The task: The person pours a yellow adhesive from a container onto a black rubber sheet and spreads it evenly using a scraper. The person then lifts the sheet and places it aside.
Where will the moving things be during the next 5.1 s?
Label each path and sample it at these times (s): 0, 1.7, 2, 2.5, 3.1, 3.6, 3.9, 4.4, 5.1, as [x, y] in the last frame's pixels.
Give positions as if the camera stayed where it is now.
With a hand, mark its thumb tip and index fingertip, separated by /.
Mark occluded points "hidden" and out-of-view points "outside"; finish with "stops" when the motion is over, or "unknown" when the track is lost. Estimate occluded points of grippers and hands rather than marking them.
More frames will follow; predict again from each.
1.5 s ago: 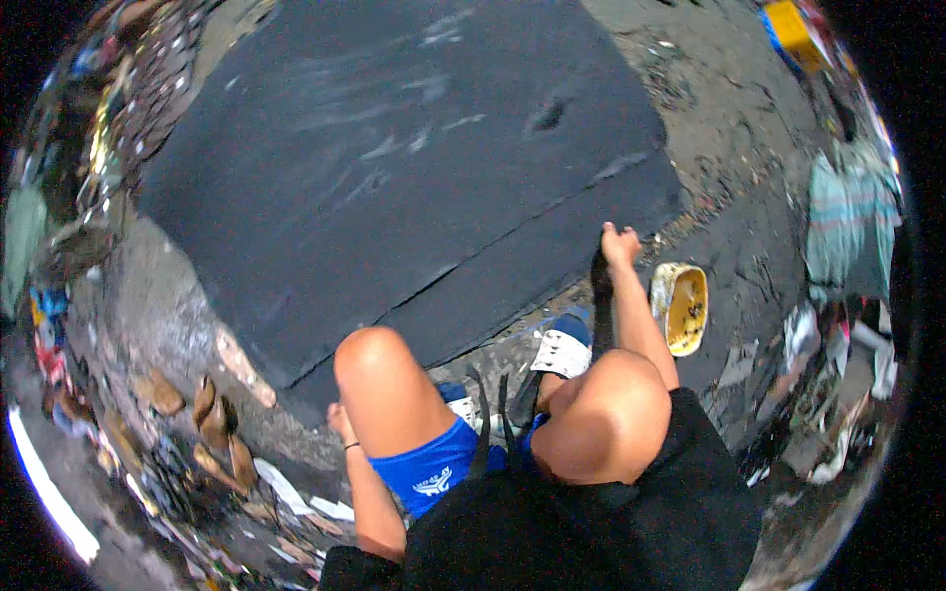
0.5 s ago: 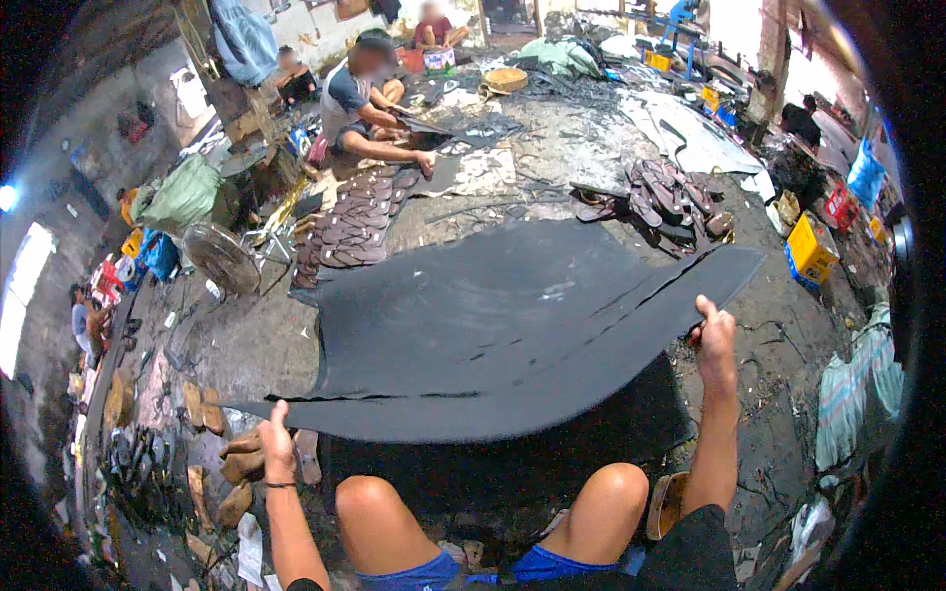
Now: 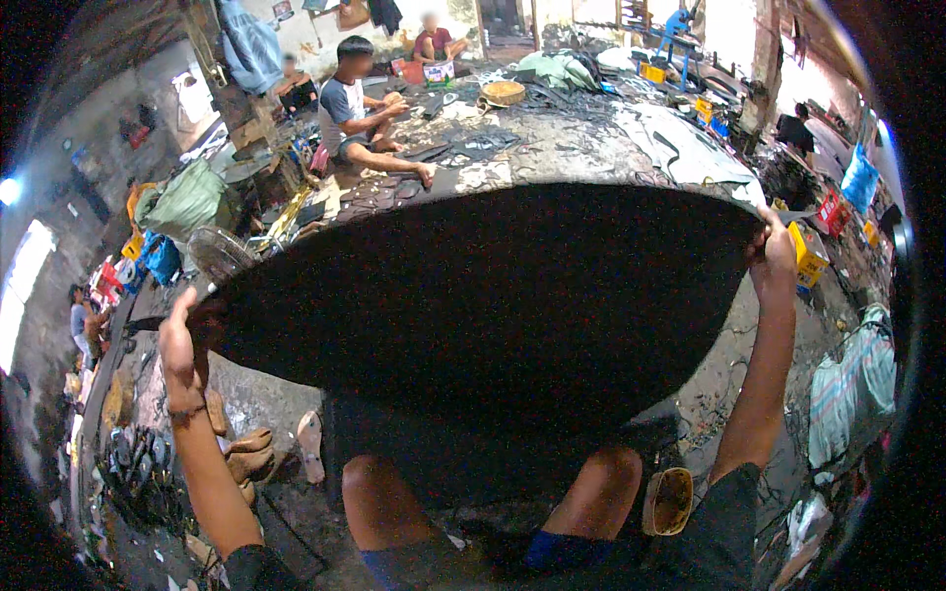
black rubber sheet: [495, 303] [516, 363] [509, 376] [510, 390] [507, 376] [507, 376] [507, 376] [507, 376] [457, 380]
plastic tub of yellow adhesive: [668, 501] [668, 501] [668, 501] [668, 501] [659, 497] [611, 416] [482, 346] [399, 408] [407, 379]
flat dark scraper: hidden hidden hidden [654, 552] [655, 548] [654, 555] [666, 416] [508, 239] [500, 244]
left hand: [192, 287]/[209, 293] [384, 482]/[385, 495] [358, 483]/[361, 493] [337, 484]/[334, 492] [648, 497]/[638, 496] [588, 417]/[586, 413] [466, 355]/[463, 353] [400, 406]/[397, 410] [476, 314]/[467, 286]
right hand: [763, 202]/[763, 221] [630, 391]/[634, 402] [624, 418]/[626, 426] [597, 464]/[603, 472] [637, 556]/[654, 557] [627, 579]/[637, 582] [656, 453]/[661, 457] [515, 248]/[526, 251] [533, 273]/[543, 266]

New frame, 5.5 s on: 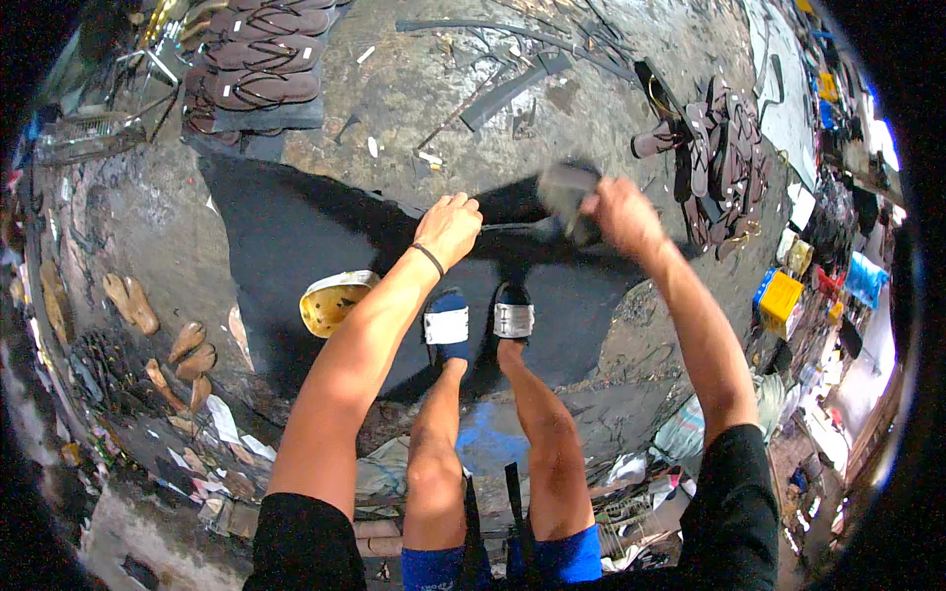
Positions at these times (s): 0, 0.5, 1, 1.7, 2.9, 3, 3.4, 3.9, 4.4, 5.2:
black rubber sheet: [406, 281] [360, 238] stops
plastic tub of yellow adhesive: [337, 303] [337, 303] [337, 303] [327, 301] [152, 394] [150, 396] [124, 413] [148, 453] [105, 456] [120, 444]
flat dark scraper: [571, 199] [616, 176] [535, 298] [366, 176] [390, 208] [392, 210] [390, 221] [392, 222] [393, 224] [361, 211]
left hand: [470, 225]/[467, 224] [459, 232]/[474, 200] [372, 367]/[374, 365] [339, 321]/[340, 302] [199, 373]/[149, 406] [200, 372]/[153, 395] [198, 388]/[148, 387] [181, 406]/[138, 419] [130, 429]/[99, 483] [148, 382]/[113, 452]
right hand: [592, 202]/[603, 191] [618, 178]/[632, 176] [563, 276]/[569, 286] [387, 155]/[399, 157] [404, 190]/[402, 184] [405, 190]/[403, 187] [402, 202]/[399, 198] [403, 205]/[401, 199] [400, 208]/[399, 201] [370, 197]/[367, 176]

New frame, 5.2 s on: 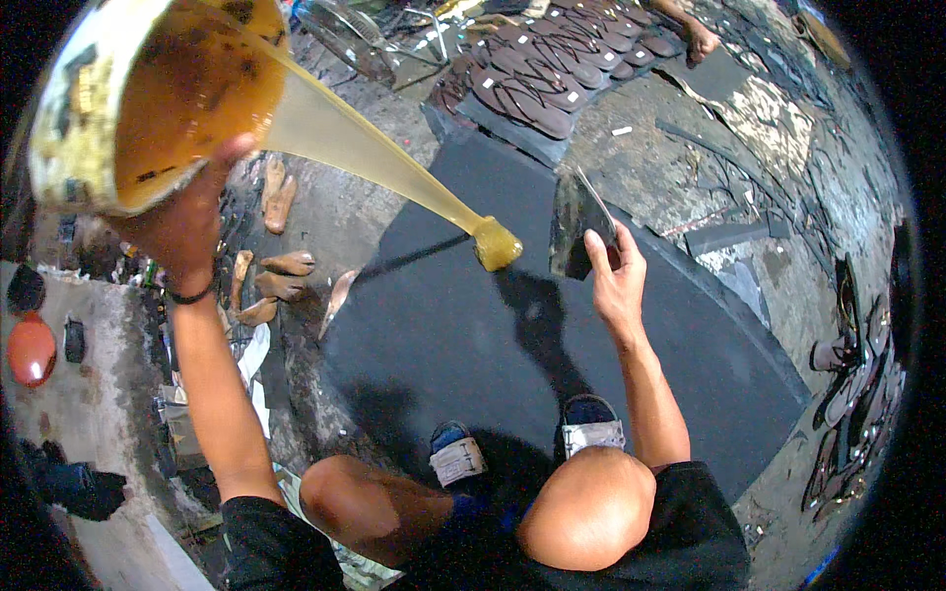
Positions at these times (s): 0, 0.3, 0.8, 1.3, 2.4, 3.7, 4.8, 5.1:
plastic tub of yellow adhesive: [160, 96] [191, 117] [225, 136] [161, 245] [295, 417] stops
flat dark scraper: [581, 225] [496, 133] [349, 113] [410, 142] [594, 261] [583, 263] [666, 319] [752, 213]
left hand: [238, 146]/[146, 128] [274, 169]/[176, 141] [224, 163]/[196, 148] [131, 268]/[146, 247] [448, 207]/[440, 194] [488, 144]/[476, 132] [396, 314]/[382, 295] [365, 288]/[368, 273]
right hand: [589, 234]/[596, 216] [518, 170]/[520, 135] [402, 149]/[375, 108] [467, 174]/[432, 137] [606, 253]/[616, 251] [594, 259]/[602, 257] [696, 320]/[678, 315] [768, 230]/[771, 214]

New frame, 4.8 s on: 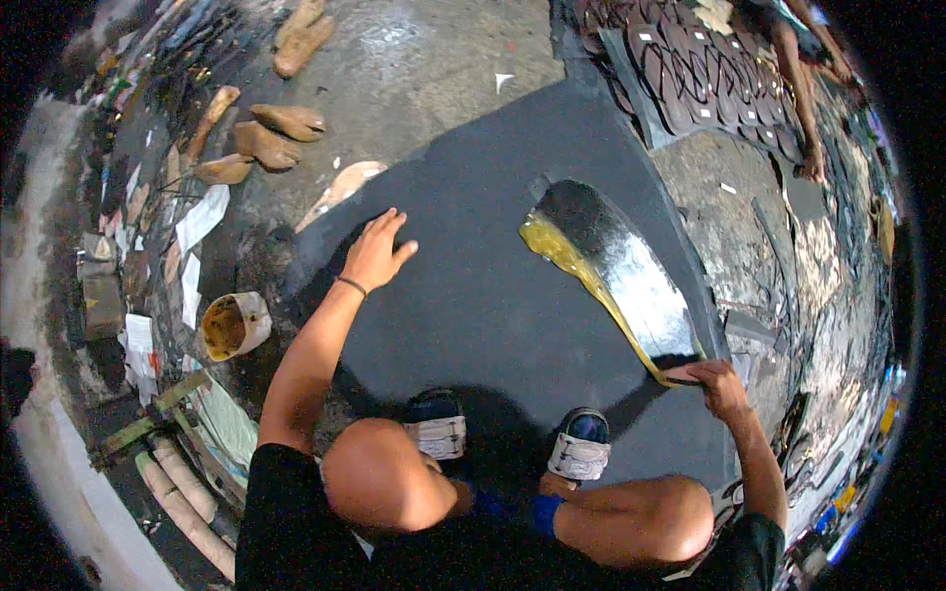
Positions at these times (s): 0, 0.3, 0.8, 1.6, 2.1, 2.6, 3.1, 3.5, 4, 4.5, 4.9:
flat dark scraper: [680, 369] [806, 356] [699, 361] [636, 195] [594, 112] [499, 127] [663, 328] [738, 388] [694, 342] [632, 181] [584, 99]
left hand: [407, 245]/[395, 214] [370, 194]/[381, 176] [387, 194]/[385, 170] [393, 199]/[391, 176] [395, 200]/[392, 177] [392, 201]/[390, 179] [389, 198]/[386, 176] [384, 192]/[381, 172] [379, 193]/[375, 174] [393, 197]/[390, 176] [391, 201]/[389, 178]
right hand: [703, 383]/[692, 372] [811, 379]/[815, 366] [693, 368]/[701, 372] [634, 191]/[642, 205] [587, 110]/[600, 121] [530, 136]/[521, 123] [671, 346]/[657, 331] [737, 401]/[746, 392] [694, 346]/[700, 350] [629, 178]/[632, 192] [580, 106]/[589, 110]

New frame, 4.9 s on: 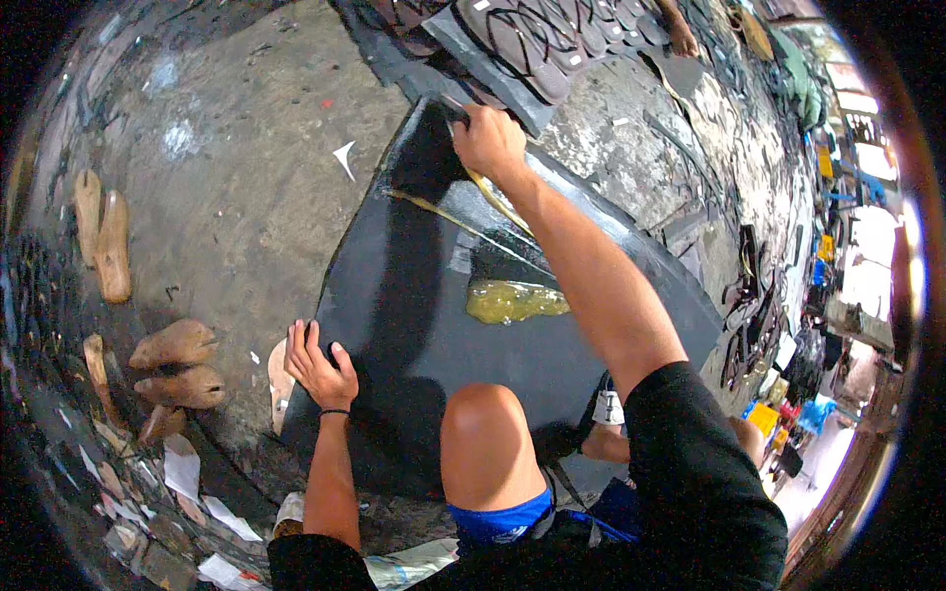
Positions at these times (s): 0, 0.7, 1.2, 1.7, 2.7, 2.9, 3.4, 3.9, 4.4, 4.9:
flat dark scraper: [455, 114] [623, 303] [535, 233] [338, 272] [529, 257] [471, 235] [295, 393] [322, 298] [318, 346] [318, 521]
left hand: [333, 344]/[312, 323] [328, 340]/[307, 320] [334, 339]/[305, 322] [329, 343]/[307, 331] [309, 363]/[295, 361] [304, 387]/[295, 388] [310, 430]/[294, 430] [299, 450]/[299, 440] [322, 442]/[315, 436] [342, 441]/[328, 442]
right hand: [456, 126]/[466, 123] [643, 310]/[627, 295] [534, 238]/[544, 227] [392, 270]/[358, 265] [525, 267]/[541, 265] [466, 243]/[486, 238] [340, 371]/[309, 366] [349, 306]/[343, 289] [340, 369]/[336, 352] [328, 481]/[311, 480]

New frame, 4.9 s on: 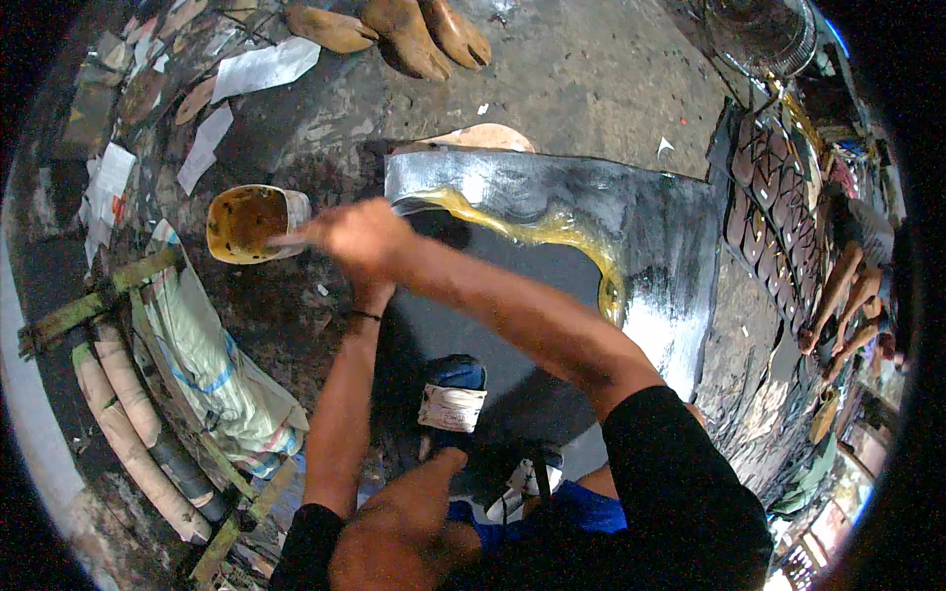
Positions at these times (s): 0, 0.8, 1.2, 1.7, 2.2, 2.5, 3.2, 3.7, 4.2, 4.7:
flat dark scraper: [296, 238] [597, 236] [638, 348] [620, 272] [430, 185] [399, 327] [645, 393] [642, 453] [605, 323] [414, 277]
left hand: [397, 236]/[384, 222] [394, 264]/[383, 249] [392, 292]/[378, 274] [398, 342]/[386, 322] [413, 342]/[405, 327] [410, 369]/[400, 356] [397, 368]/[384, 354] [386, 406]/[374, 392] [404, 403]/[393, 394] [418, 413]/[409, 400]
right hand: [363, 230]/[354, 212] [622, 247]/[590, 245] [660, 362]/[658, 344] [614, 287]/[620, 282] [448, 203]/[448, 190] [426, 300]/[401, 298] [659, 406]/[642, 391] [644, 460]/[648, 453] [591, 337]/[602, 324] [441, 290]/[428, 277]

